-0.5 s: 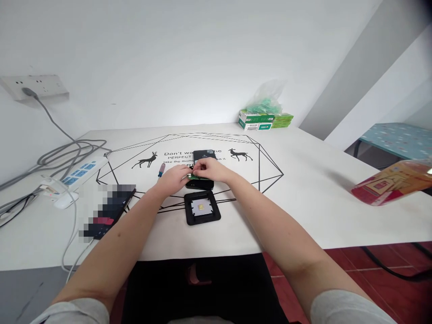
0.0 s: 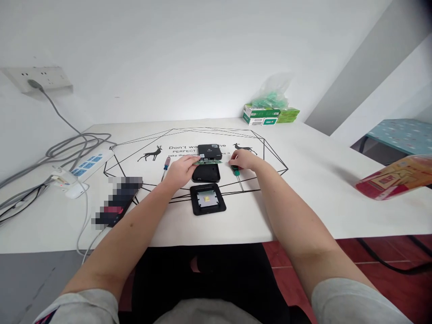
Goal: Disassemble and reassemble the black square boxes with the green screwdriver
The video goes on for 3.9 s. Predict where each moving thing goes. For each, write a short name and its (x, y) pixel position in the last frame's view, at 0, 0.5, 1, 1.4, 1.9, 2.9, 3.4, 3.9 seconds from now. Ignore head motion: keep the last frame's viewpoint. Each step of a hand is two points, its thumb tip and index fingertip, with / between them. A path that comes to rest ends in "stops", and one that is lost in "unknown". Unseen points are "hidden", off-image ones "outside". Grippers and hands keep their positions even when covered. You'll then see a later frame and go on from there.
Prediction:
green circuit board: (208, 162) (210, 169) (230, 168) (227, 169) (228, 172) (235, 170) stops
green and black screwdriver: (236, 169) hidden hidden hidden hidden (257, 162) (197, 152) (199, 164)
left hand: (194, 164)/(201, 160) (195, 166)/(207, 156) (201, 181)/(193, 180) (201, 178)/(196, 178) (205, 168)/(204, 167) (202, 210)/(195, 197) (202, 205)/(199, 181) (201, 205)/(205, 178)
right hand: (230, 164)/(231, 163) (216, 158)/(217, 154) (235, 159)/(235, 152) (235, 164)/(233, 156) (233, 163)/(234, 158) (247, 163)/(251, 157) (193, 151)/(193, 134) (194, 161)/(193, 148)

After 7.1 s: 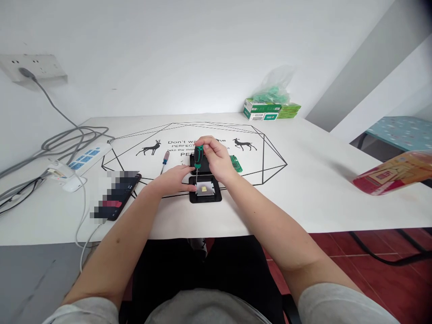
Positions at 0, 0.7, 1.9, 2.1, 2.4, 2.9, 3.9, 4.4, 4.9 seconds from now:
right hand: (203, 143)/(195, 146) (194, 153)/(195, 143) (191, 156)/(196, 148) (197, 150)/(195, 146) (204, 148)/(194, 150) (194, 153)/(194, 149) (201, 148)/(191, 142) (192, 155)/(193, 147) (204, 147)/(193, 146)

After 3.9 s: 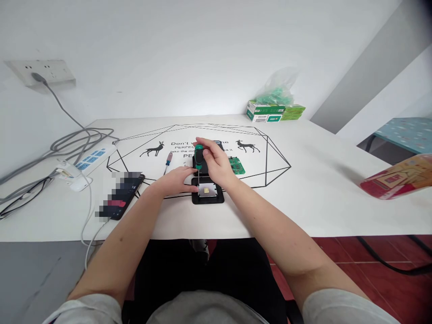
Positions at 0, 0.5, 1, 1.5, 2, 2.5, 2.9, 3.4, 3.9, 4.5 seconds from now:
green and black screwdriver: (199, 158) (202, 161) (200, 161) (200, 160) (201, 161) (202, 158) (206, 153) (207, 154) (199, 166) (198, 167)
left hand: (199, 189)/(198, 173) (199, 189)/(199, 172) (199, 189)/(198, 172) (198, 189)/(199, 171) (199, 189)/(198, 172) (199, 188)/(200, 169) (197, 179)/(195, 181) (190, 172)/(191, 163) (200, 201)/(200, 187) (200, 200)/(206, 176)
right hand: (203, 150)/(193, 144) (195, 156)/(195, 149) (206, 149)/(195, 148) (193, 158)/(200, 148) (207, 149)/(198, 150) (196, 154)/(203, 145) (202, 146)/(211, 139) (202, 146)/(211, 139) (191, 161)/(196, 151) (190, 164)/(195, 154)

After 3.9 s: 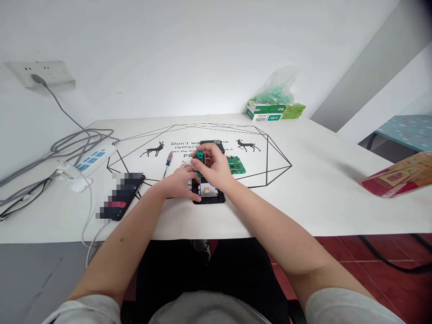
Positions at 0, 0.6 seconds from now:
left hand: (201, 201)/(200, 187) (200, 200)/(206, 176)

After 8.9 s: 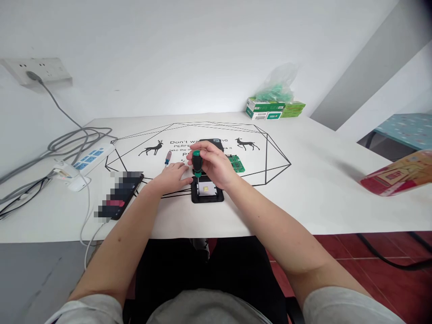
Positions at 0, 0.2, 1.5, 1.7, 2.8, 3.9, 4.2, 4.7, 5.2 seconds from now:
green and black screwdriver: (197, 166) (199, 166) (197, 164) (207, 152) (214, 152) (212, 155) stops
right hand: (198, 151)/(192, 150) (196, 154)/(197, 153) (189, 160)/(191, 146) (202, 144)/(208, 135) (209, 140)/(216, 136) (206, 149)/(209, 142) stops

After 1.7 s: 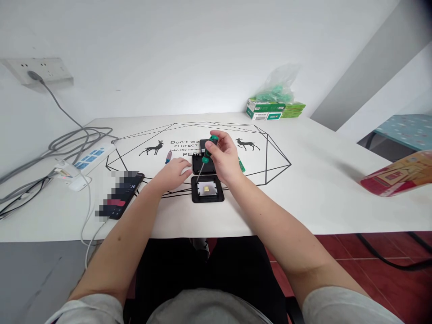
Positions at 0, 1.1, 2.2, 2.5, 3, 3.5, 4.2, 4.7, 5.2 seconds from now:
green and black screwdriver: (208, 152) (214, 152) (213, 155) (211, 156) (212, 155) (212, 155) (210, 156) (207, 167) (209, 166)
left hand: (191, 172)/(192, 170) (188, 166)/(188, 163) (199, 197)/(194, 185) (201, 192)/(199, 173) (198, 185)/(195, 166) (186, 174)/(184, 173) (188, 173)/(185, 169) (189, 173)/(187, 173) (191, 176)/(187, 166)
right hand: (203, 144)/(209, 135) (210, 141)/(217, 136) (207, 149)/(210, 142) (205, 151)/(208, 144) (205, 151)/(209, 144) (205, 152)/(207, 145) (203, 152)/(207, 146) (199, 157)/(199, 157) (209, 149)/(204, 158)

